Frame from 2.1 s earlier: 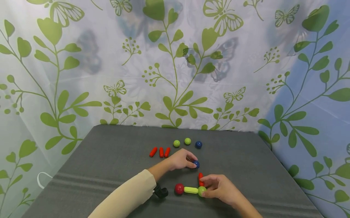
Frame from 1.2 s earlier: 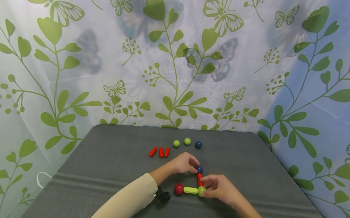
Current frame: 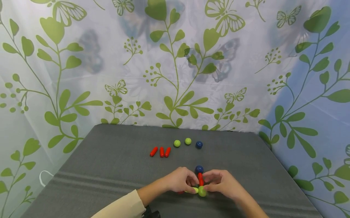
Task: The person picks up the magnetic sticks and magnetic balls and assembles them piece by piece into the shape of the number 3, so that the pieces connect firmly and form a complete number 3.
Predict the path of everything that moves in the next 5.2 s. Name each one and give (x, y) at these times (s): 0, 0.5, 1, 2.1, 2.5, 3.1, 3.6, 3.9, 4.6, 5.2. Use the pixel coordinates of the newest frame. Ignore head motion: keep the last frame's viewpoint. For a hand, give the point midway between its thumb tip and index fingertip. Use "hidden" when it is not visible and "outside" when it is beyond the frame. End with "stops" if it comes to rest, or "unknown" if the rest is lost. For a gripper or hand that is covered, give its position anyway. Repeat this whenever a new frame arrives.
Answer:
red magnetic stick: (154, 151) (154, 151) (154, 151) (154, 151) (154, 151) (154, 152) (155, 151) (158, 149) (178, 151) (194, 157)
left hand: (199, 190) (199, 192) (199, 192) (173, 159) (159, 149) (159, 151) (159, 151) (163, 148) (181, 148) (198, 155)
right hand: (206, 183) (207, 172) (207, 166) (202, 172) stops

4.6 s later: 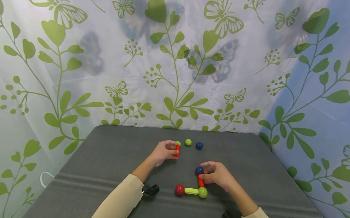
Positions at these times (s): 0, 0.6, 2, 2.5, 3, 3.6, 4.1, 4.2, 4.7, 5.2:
red magnetic stick: (178, 151) (194, 157) (198, 162) stops
left hand: (181, 149) (198, 156) (201, 162) (200, 162) (199, 164) (188, 155) (181, 144) (181, 144) (181, 145) (184, 146)

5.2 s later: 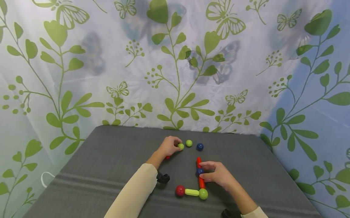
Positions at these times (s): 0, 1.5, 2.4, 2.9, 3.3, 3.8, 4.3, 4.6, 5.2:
red magnetic stick: (162, 154) (162, 154) (162, 154) (162, 154) (162, 152) (162, 151) (162, 150) (165, 149) (174, 151)
green magnetic ball: (181, 147) (199, 155) stops
left hand: (184, 147) (201, 156) (180, 148) (166, 150) (165, 152) (164, 154) (164, 153) (168, 151) (178, 153)

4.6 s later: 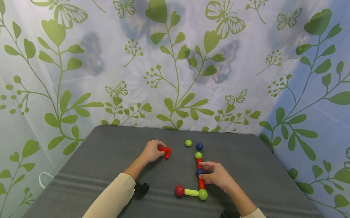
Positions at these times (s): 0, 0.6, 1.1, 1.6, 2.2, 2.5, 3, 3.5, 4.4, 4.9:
red magnetic stick: (164, 150) (174, 151) (184, 152) (189, 154) stops
green magnetic ball: (188, 143) (188, 143) (188, 143) (188, 143) (188, 143) (188, 143) (188, 143) (189, 143) (185, 146) (182, 149)
left hand: (167, 151) (178, 153) (188, 154) (193, 156) (194, 156) (193, 156) (191, 146) (192, 143) (190, 147) (186, 150)

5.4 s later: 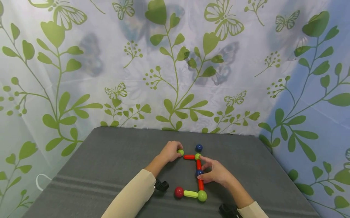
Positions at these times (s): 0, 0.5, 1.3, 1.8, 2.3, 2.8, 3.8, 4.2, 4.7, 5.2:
red magnetic stick: (168, 152) (168, 152) (168, 152) (168, 154) (169, 159) (175, 168) (186, 171) stops
large red magnetic ball: (179, 193) (179, 193) (179, 193) (179, 193) (179, 193) (178, 192) (175, 190) (174, 190) (174, 187) (174, 187)
lime green magnetic stick: (190, 194) (190, 194) (190, 194) (190, 194) (190, 194) (189, 193) (186, 192) (185, 191) stops
large green magnetic ball: (202, 196) (202, 196) (202, 196) (202, 196) (202, 196) (201, 195) (197, 194) stops
left hand: (185, 153) (184, 155) (174, 153) (170, 155) (170, 161) (178, 170) (188, 173) (188, 172) (193, 162) (200, 150)

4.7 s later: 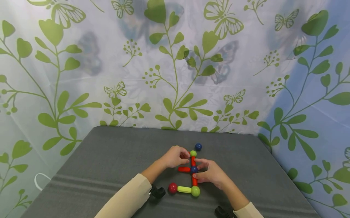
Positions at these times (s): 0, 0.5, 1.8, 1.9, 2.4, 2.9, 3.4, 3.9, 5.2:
blue magnetic ball: (198, 147) (198, 147) (199, 147) (199, 148) (199, 145) (195, 147) (183, 157) (175, 161) (174, 167)
left hand: (192, 161) (199, 149) (203, 149) (203, 149) (204, 146) (198, 149) (187, 158) (178, 163) (176, 169)

